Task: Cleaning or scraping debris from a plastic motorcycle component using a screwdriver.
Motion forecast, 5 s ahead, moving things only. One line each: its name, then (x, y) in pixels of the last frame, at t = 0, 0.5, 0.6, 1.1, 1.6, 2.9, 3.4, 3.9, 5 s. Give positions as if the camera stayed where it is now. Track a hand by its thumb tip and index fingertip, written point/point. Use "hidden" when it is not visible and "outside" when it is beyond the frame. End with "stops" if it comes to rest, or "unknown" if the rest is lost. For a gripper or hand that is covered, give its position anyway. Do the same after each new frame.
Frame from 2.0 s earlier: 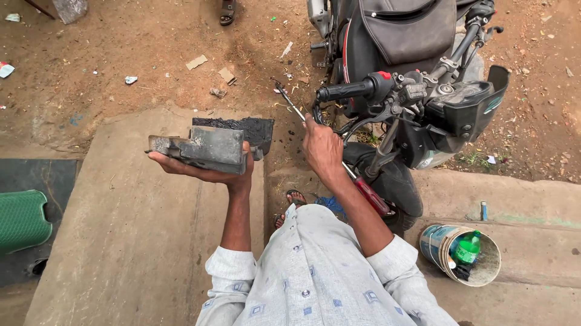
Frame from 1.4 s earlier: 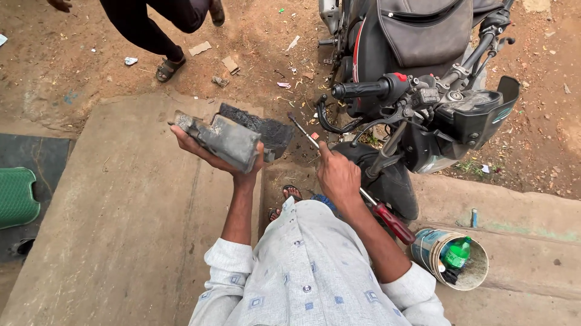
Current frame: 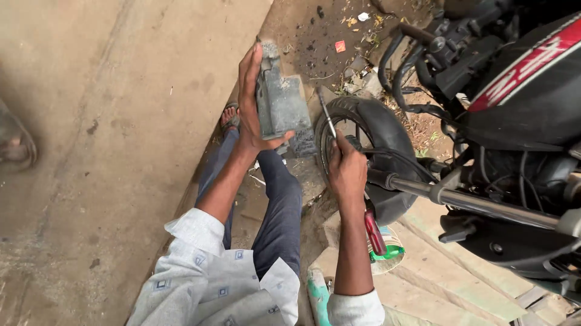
greasy grey-black plastic motorcycle cover: (284, 107) (273, 112) (264, 118) (225, 134) (214, 160) (233, 151) (225, 177) (243, 156) (240, 166)
long screwdriver with red handle: (352, 174) (313, 159) (314, 156) (337, 148) (306, 144) (301, 214) (251, 237) (254, 226) (256, 226)
left hand: (294, 133)/(256, 56) (277, 124)/(257, 102) (266, 123)/(247, 104) (241, 137)/(183, 119) (228, 166)/(176, 138) (250, 168)/(217, 127) (236, 180)/(199, 160) (246, 161)/(233, 133) (247, 170)/(231, 143)
right hand: (335, 148)/(336, 135) (295, 138)/(293, 130) (299, 134)/(297, 126) (325, 137)/(315, 134) (304, 144)/(303, 130) (309, 221)/(308, 211) (252, 241)/(252, 237) (257, 232)/(256, 225) (258, 225)/(256, 217)

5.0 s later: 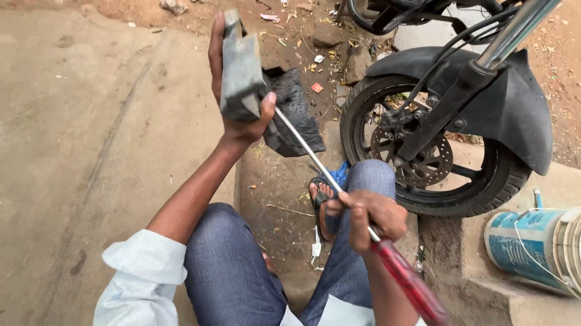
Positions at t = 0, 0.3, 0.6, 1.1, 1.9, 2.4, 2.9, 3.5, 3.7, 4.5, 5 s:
greasy grey-black plastic motorcycle cover: (259, 89) (238, 85) (253, 101) (289, 118) (286, 110) (307, 120) (302, 116) (296, 107) (288, 108) (284, 107) (266, 99)
long screwdriver with red handle: (350, 204) (360, 217) (332, 195) (422, 217) (434, 228) (404, 163) (370, 176) (350, 172) (337, 174) (331, 175) (353, 167)
left hand: (274, 93)/(222, 33) (253, 88)/(203, 29) (264, 105)/(220, 38) (298, 119)/(287, 70) (302, 115)/(276, 65) (304, 135)/(313, 89) (292, 119)/(302, 75) (276, 105)/(262, 86) (284, 120)/(268, 103) (290, 110)/(271, 112) (261, 111)/(254, 102)
right hand: (351, 193)/(340, 192) (371, 212)/(360, 214) (348, 196)/(339, 193) (390, 178)/(371, 184) (339, 162)/(326, 173) (377, 107)/(351, 116) (316, 137)/(332, 138) (309, 128)/(324, 134) (301, 131)/(315, 138) (297, 134)/(312, 144) (353, 125)/(325, 129)

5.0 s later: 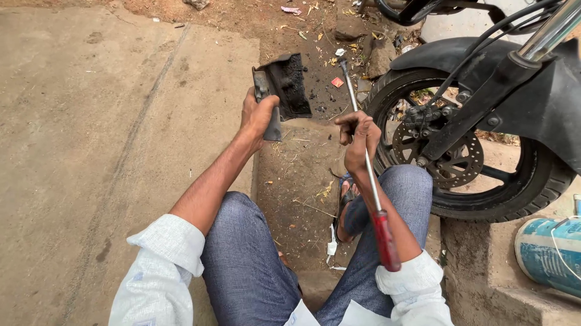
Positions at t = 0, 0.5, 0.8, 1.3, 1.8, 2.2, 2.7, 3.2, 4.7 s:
greasy grey-black plastic motorcycle cover: (280, 92) (285, 87) (279, 87) (254, 85) (257, 83) (238, 81) (217, 88) (220, 90) (242, 83)
long screwdriver with red handle: (368, 163) (384, 155) (370, 164) (368, 100) (416, 83) (366, 138) (357, 148) (359, 154) (357, 153)
left hand: (275, 104)/(268, 96) (275, 101)/(275, 97) (268, 95)/(266, 94) (252, 89)/(231, 80) (248, 80)/(234, 72) (233, 85)/(227, 83) (209, 90)/(204, 87) (213, 92)/(209, 87) (235, 93)/(230, 86)
right hand: (368, 119)/(340, 123) (343, 109)/(329, 105) (332, 111)/(327, 105) (345, 109)/(344, 109) (445, 68)/(417, 54) (365, 149)/(371, 127) (352, 153)/(355, 147) (355, 166)/(359, 158) (353, 155)/(356, 146)

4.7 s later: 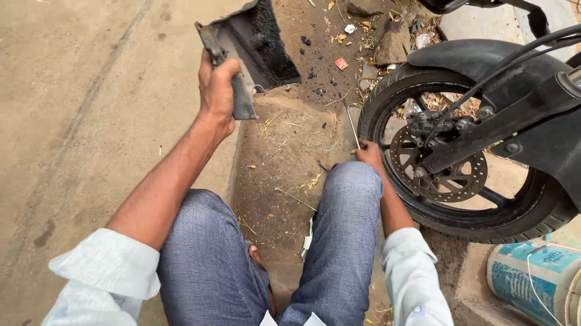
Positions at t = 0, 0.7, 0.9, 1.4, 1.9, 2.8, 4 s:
greasy grey-black plastic motorcycle cover: (247, 56) (272, 41) (288, 55) (278, 75) (277, 75) (270, 74) (272, 67)
long screwdriver with red handle: (360, 149) (393, 120) (380, 123) (360, 125) (319, 134) (265, 140) (297, 127)
left hand: (236, 68)/(230, 57) (264, 54)/(251, 26) (275, 64)/(270, 36) (267, 66)/(260, 50) (272, 73)/(261, 55) (258, 67)/(250, 58) (258, 63)/(256, 60)
right hand: (355, 152)/(360, 141) (408, 122)/(387, 111) (362, 120)/(370, 119) (367, 112)/(356, 112) (306, 124)/(310, 130) (255, 140)/(263, 139) (290, 119)/(291, 128)

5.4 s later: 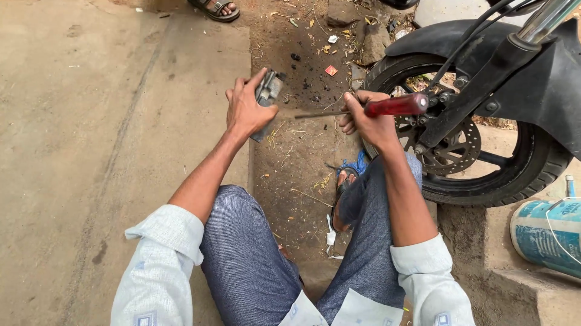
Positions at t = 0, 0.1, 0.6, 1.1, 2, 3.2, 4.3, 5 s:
greasy grey-black plastic motorcycle cover: (269, 98) (269, 89) (277, 105) (279, 99) (265, 102) (261, 114) (257, 111) (258, 108)
long screwdriver with red handle: (359, 110) (359, 116) (369, 122) (365, 125) (347, 137) (320, 163) (303, 173) (308, 169)
left hand: (270, 111)/(262, 73) (267, 105)/(258, 61) (273, 119)/(271, 77) (282, 115)/(281, 76) (263, 93)/(243, 69) (259, 100)/(255, 97) (258, 95)/(244, 88) (255, 95)/(250, 93)
right hand: (347, 95)/(343, 109) (346, 103)/(346, 118) (358, 105)/(354, 115) (338, 91)/(326, 98) (323, 108)/(316, 111) (293, 135)/(292, 140) (279, 141)/(282, 148) (287, 140)/(287, 148)

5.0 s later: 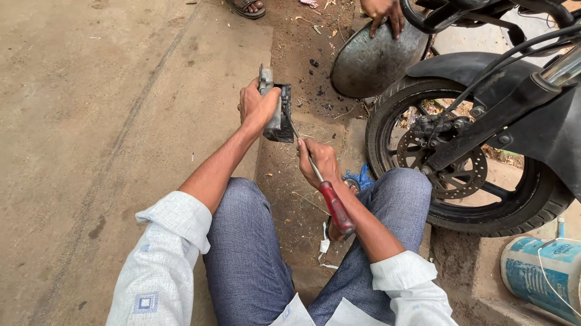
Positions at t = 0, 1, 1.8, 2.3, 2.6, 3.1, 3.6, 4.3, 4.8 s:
greasy grey-black plastic motorcycle cover: (277, 107) (279, 92) (290, 92) (292, 89) (289, 92) (294, 95) (295, 83) (293, 83) (289, 84)
long screwdriver with red handle: (318, 174) (347, 150) (367, 128) (313, 157) (360, 131) (335, 145) (363, 136) (349, 141) (363, 125)
left hand: (278, 94)/(272, 91) (276, 92)/(265, 60) (289, 99)/(278, 63) (295, 99)/(283, 63) (289, 97)/(275, 62) (292, 106)/(289, 70) (290, 97)/(286, 53) (288, 92)/(276, 53) (289, 96)/(266, 59)
right hand: (302, 143)/(300, 150) (333, 115)/(324, 118) (358, 101)/(340, 105) (301, 121)/(302, 122) (346, 102)/(330, 106) (322, 104)/(316, 111) (337, 106)/(321, 114) (337, 100)/(326, 104) (348, 93)/(332, 98)

